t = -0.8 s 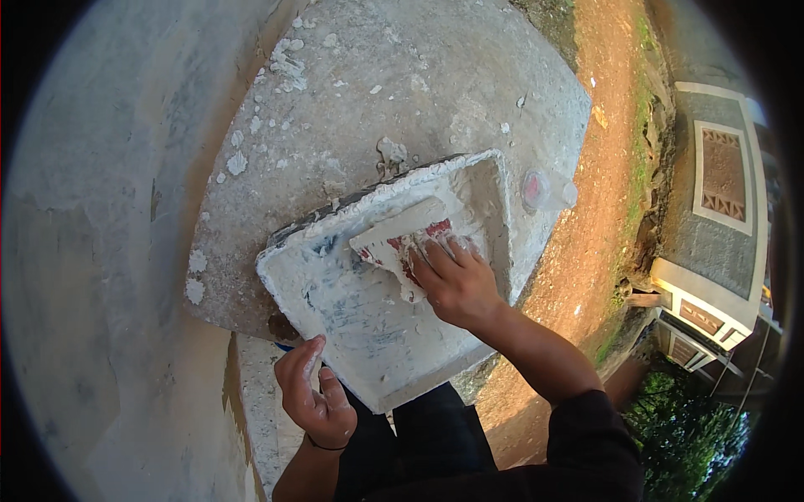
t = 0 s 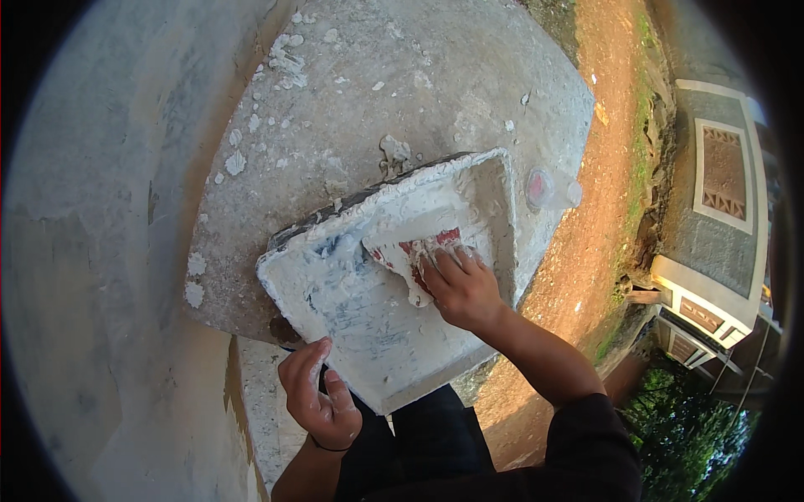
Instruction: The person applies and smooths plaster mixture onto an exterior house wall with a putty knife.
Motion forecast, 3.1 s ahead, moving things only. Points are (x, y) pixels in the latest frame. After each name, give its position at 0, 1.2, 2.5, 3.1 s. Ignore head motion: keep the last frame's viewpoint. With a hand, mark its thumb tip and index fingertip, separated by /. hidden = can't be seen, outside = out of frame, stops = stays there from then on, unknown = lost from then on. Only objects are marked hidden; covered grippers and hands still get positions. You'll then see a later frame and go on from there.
red plaster-covered putty knife: (413, 247) (414, 241) (425, 247) (449, 247)
left hand: (327, 375)/(319, 345) (360, 398)/(343, 375) (336, 398)/(323, 376) (323, 395)/(313, 369)
right hand: (434, 284)/(424, 261) (443, 275)/(428, 251) (454, 259)/(452, 257) (468, 256)/(474, 253)

